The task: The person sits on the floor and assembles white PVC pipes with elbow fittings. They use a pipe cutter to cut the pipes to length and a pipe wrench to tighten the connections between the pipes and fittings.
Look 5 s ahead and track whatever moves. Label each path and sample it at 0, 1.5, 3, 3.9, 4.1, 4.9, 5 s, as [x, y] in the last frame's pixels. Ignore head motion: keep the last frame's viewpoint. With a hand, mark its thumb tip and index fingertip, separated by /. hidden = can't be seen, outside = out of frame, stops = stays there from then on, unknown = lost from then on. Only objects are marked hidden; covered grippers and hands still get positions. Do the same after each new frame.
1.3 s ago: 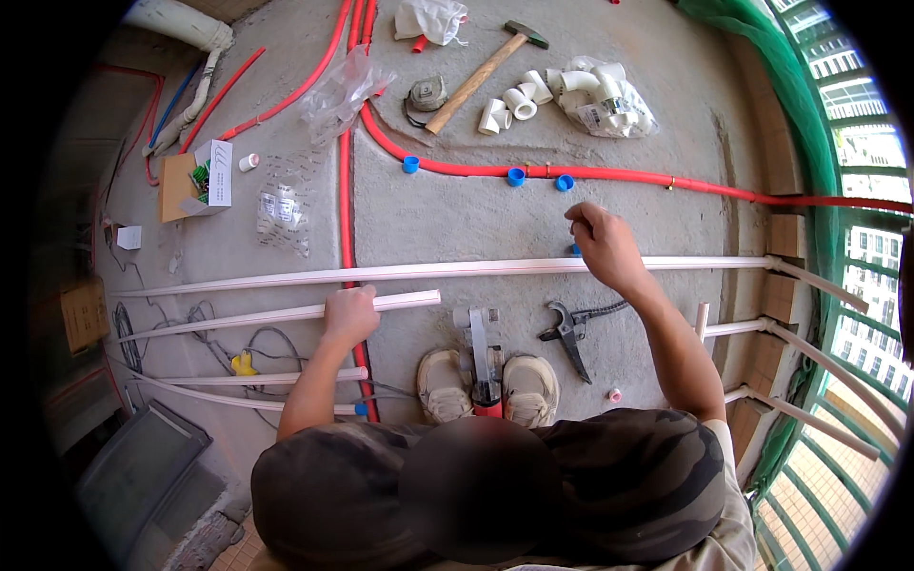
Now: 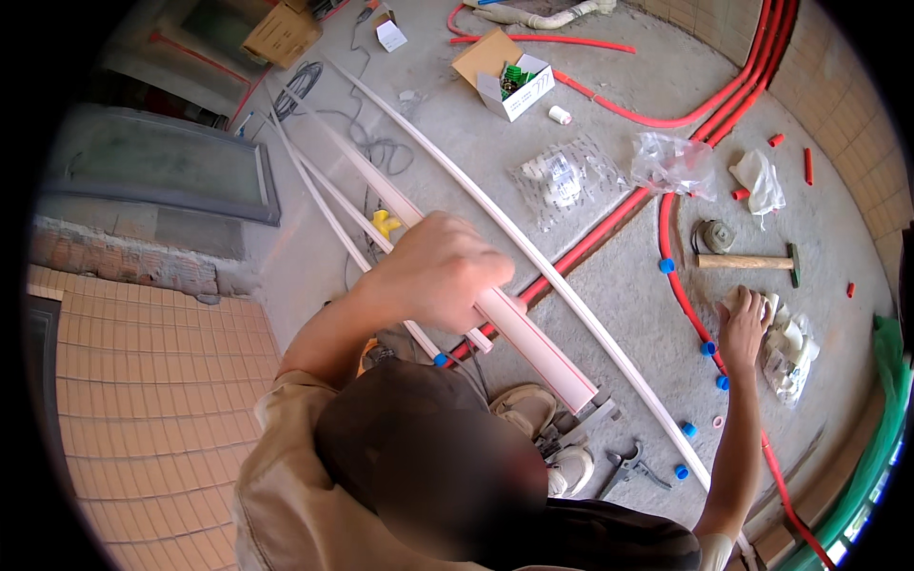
long white pipe with red stripe: [404, 210] [422, 223] [432, 255] [451, 259] [444, 251] [421, 235] [421, 229]
white tee pipe fitting: hidden [644, 424] [569, 465] [648, 443] [668, 442] [660, 442] [659, 442]
left hand: [507, 302]/[469, 285] [485, 299]/[485, 298] [552, 346]/[526, 345] [522, 345]/[516, 336] [531, 367]/[517, 341] stops
right hand: [724, 308]/[743, 289] [660, 411]/[647, 401] [575, 423]/[584, 390] [669, 417]/[651, 416] [684, 434]/[675, 425] [677, 433]/[669, 426] [674, 432]/[667, 425]

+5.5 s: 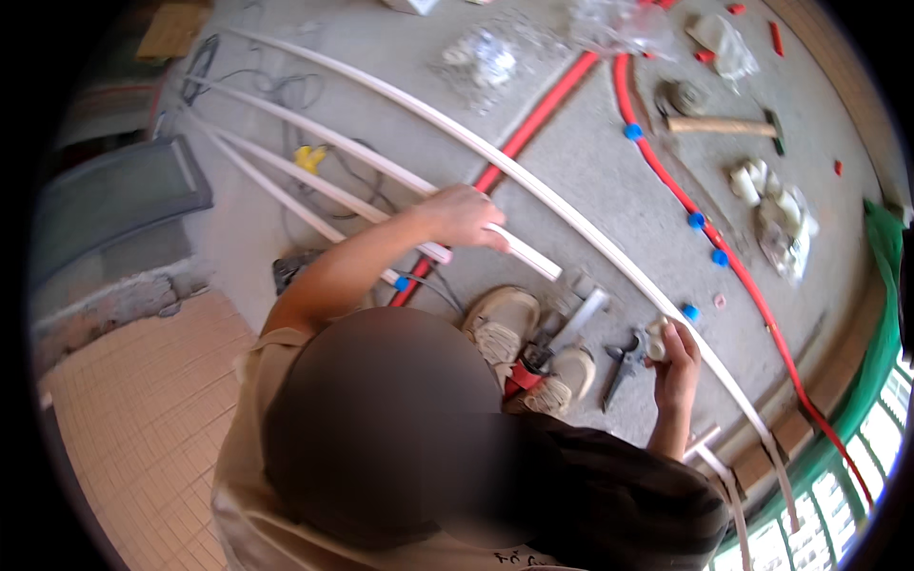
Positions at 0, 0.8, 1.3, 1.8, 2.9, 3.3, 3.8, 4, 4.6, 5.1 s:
long white pipe with red stripe: [378, 161] [400, 165] [452, 180] [444, 202] [427, 193] [412, 206] [411, 197] [405, 203] [410, 203] [420, 209]
white tee pipe fitting: [658, 340] [634, 358] [654, 398] [627, 499] [599, 357] [582, 357] [589, 347] [588, 349] [584, 354] [579, 358]
left hand: [505, 253]/[481, 231] [499, 246]/[473, 222] [542, 263]/[509, 232] [534, 283]/[501, 250] [493, 273]/[474, 246] [486, 297]/[467, 270] [500, 284]/[474, 257] [495, 290]/[471, 264] [492, 295]/[473, 271] [486, 299]/[469, 274]
right hand: [673, 326]/[658, 320] [641, 355]/[633, 340] [685, 402]/[636, 369] [611, 547]/[608, 509] [584, 360]/[587, 355] [565, 366]/[572, 354] [573, 357]/[575, 348] [570, 356]/[573, 347] [567, 360]/[572, 348] [562, 363]/[568, 350]

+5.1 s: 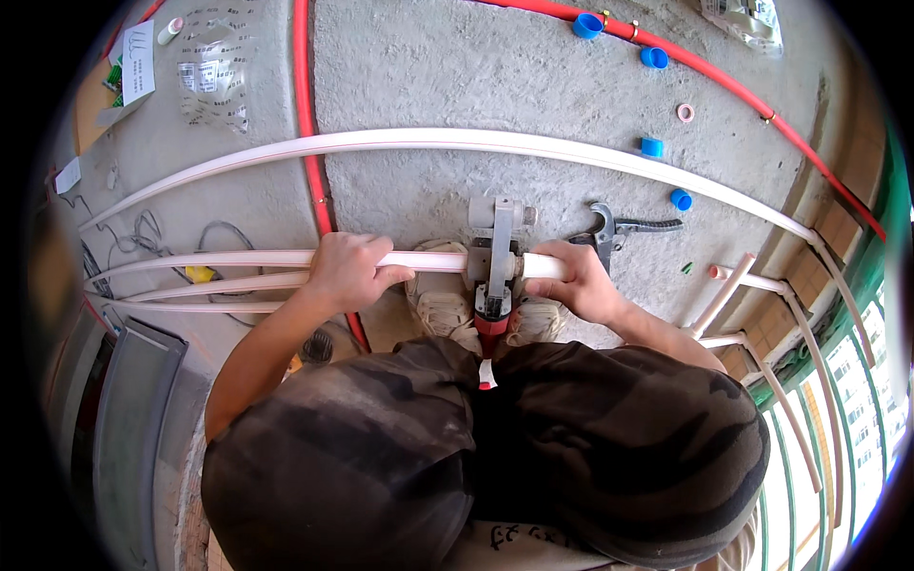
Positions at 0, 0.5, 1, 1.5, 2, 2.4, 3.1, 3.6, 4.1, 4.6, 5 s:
long white pipe with red stripe: [283, 258] [284, 262] [285, 263] [280, 271] [281, 275] [278, 274] [283, 271] [289, 269] [288, 273] [278, 276] [281, 279]
white tee pipe fitting: [544, 267] [546, 267] [556, 275] [559, 285] [551, 285] [545, 287] [552, 282] [559, 281] [557, 285] stops
red-handled pipe welding tool: [496, 274] [497, 273] [504, 272] [503, 277] [499, 276] [495, 275] [502, 273] [508, 277] [507, 281] [507, 287] [506, 291]
left hand: [407, 275]/[375, 264] [413, 279]/[376, 268] [412, 290]/[368, 274] [412, 299]/[371, 284] [411, 301]/[370, 286] [408, 300]/[368, 288] [418, 296]/[377, 282] [424, 294]/[382, 283] [428, 302]/[386, 288] [410, 285]/[399, 280] [413, 287]/[403, 279]
right hand: [527, 288]/[529, 263] [529, 292]/[531, 262] [539, 306]/[534, 278] [537, 310]/[533, 290] [528, 315]/[534, 294] [525, 313]/[524, 288] [529, 312]/[527, 290] [531, 307]/[523, 285] [534, 313]/[529, 293] stops

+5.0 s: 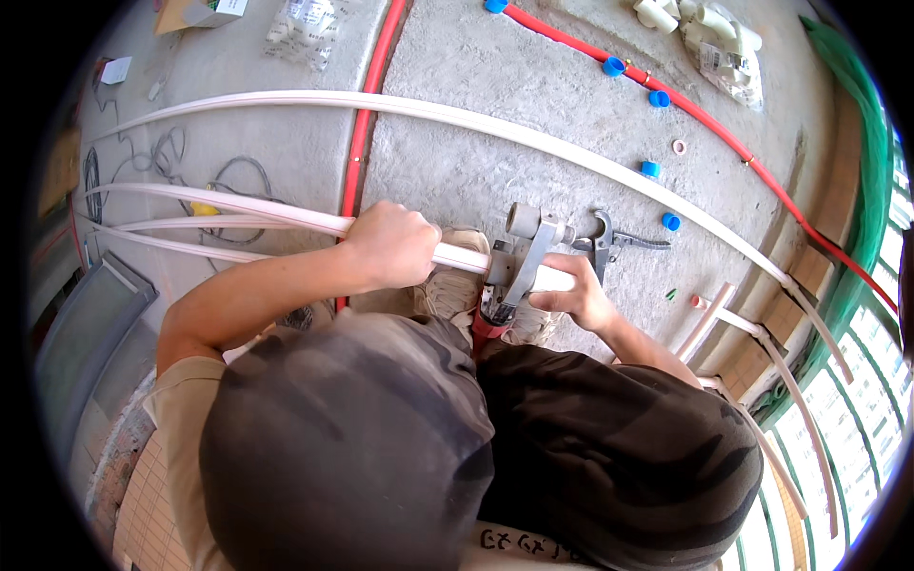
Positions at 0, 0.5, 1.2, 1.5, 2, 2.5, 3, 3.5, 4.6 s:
long white pipe with red stripe: [297, 216] [306, 205] [312, 210] [303, 209] [298, 205] [309, 203] [303, 203] [290, 171] [368, 184]
white tee pipe fitting: [554, 280] [552, 281] [552, 284] [553, 283] [554, 281] [552, 280] [552, 279] [560, 284] [656, 284]
red-handled pipe welding tool: [513, 271] [513, 274] [511, 278] [511, 278] [513, 276] [507, 272] [508, 271] [518, 277] [548, 271]
left hand: [421, 260]/[412, 252] [423, 259]/[415, 245] [423, 259]/[415, 248] [426, 262]/[416, 250] [431, 262]/[416, 249] [450, 272]/[418, 247] [447, 269]/[410, 245] [419, 230]/[371, 195] [526, 262]/[478, 207]
right hand: [532, 304]/[529, 284] [530, 302]/[527, 280] [529, 304]/[532, 289] [532, 304]/[529, 284] [533, 304]/[528, 285] [538, 301]/[540, 275] [540, 297]/[538, 282] [551, 301]/[541, 276] [661, 287]/[630, 256]

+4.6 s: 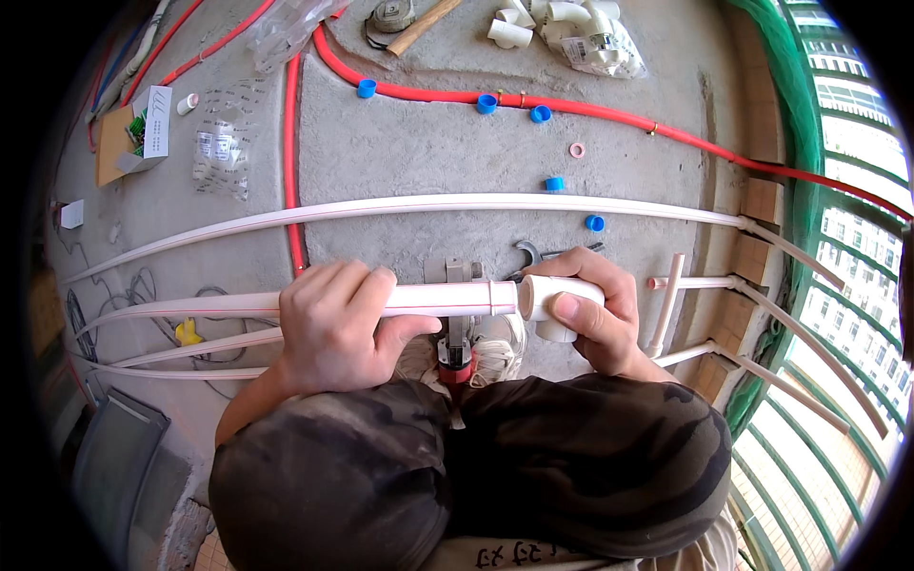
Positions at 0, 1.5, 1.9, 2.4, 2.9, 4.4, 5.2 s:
long white pipe with red stripe: [293, 303] [280, 303] [287, 301] [296, 301] [285, 297] [340, 307] [349, 311]
white tee pipe fitting: [560, 303] [548, 302] [546, 299] [548, 301] [546, 296] [604, 296] [618, 284]
left hand: [436, 324]/[382, 293] [450, 327]/[407, 307] [450, 319]/[438, 311] [442, 331]/[434, 317] [438, 315]/[436, 304] [306, 322]/[278, 309] [287, 306]/[262, 305]
right hand: [559, 305]/[532, 284] [540, 305]/[523, 280] [541, 300]/[526, 278] [550, 304]/[529, 278] [536, 302]/[522, 274] [604, 279]/[584, 281] [595, 314]/[596, 261]

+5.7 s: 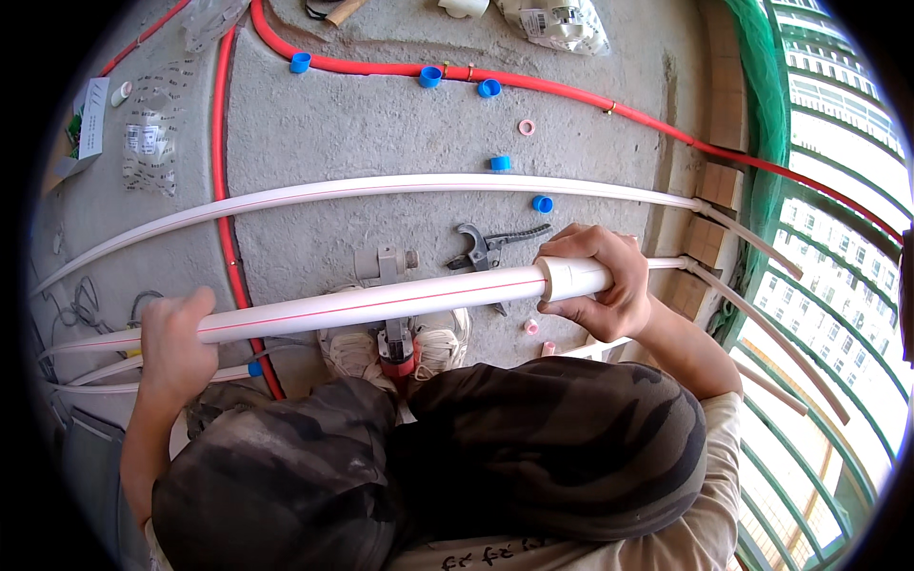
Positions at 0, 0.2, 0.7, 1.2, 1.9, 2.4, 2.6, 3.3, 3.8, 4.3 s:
long white pipe with red stripe: [293, 317] [288, 308] [275, 268] [268, 284] [264, 276] [268, 271] [267, 273] [257, 249] [254, 256] [266, 273]
white tee pipe fitting: [574, 277] [568, 268] [564, 244] [562, 265] [583, 253] [583, 251] [585, 257] [620, 242] [641, 254] [629, 244]
left hand: [205, 323]/[195, 325] [219, 323]/[200, 319] [217, 282]/[198, 291] [221, 293]/[203, 300] [226, 289]/[203, 296] [223, 285]/[206, 292] [225, 285]/[208, 291] [221, 268]/[195, 274] [220, 275]/[192, 280] [238, 258]/[212, 284]
right hand: [538, 318]/[551, 257] [534, 313]/[545, 252] [561, 185]/[539, 231] [555, 217]/[541, 254] [592, 206]/[548, 234] [589, 207]/[549, 229] [584, 216]/[571, 246] [719, 283]/[721, 174] [689, 324]/[698, 159] [675, 300]/[683, 168]

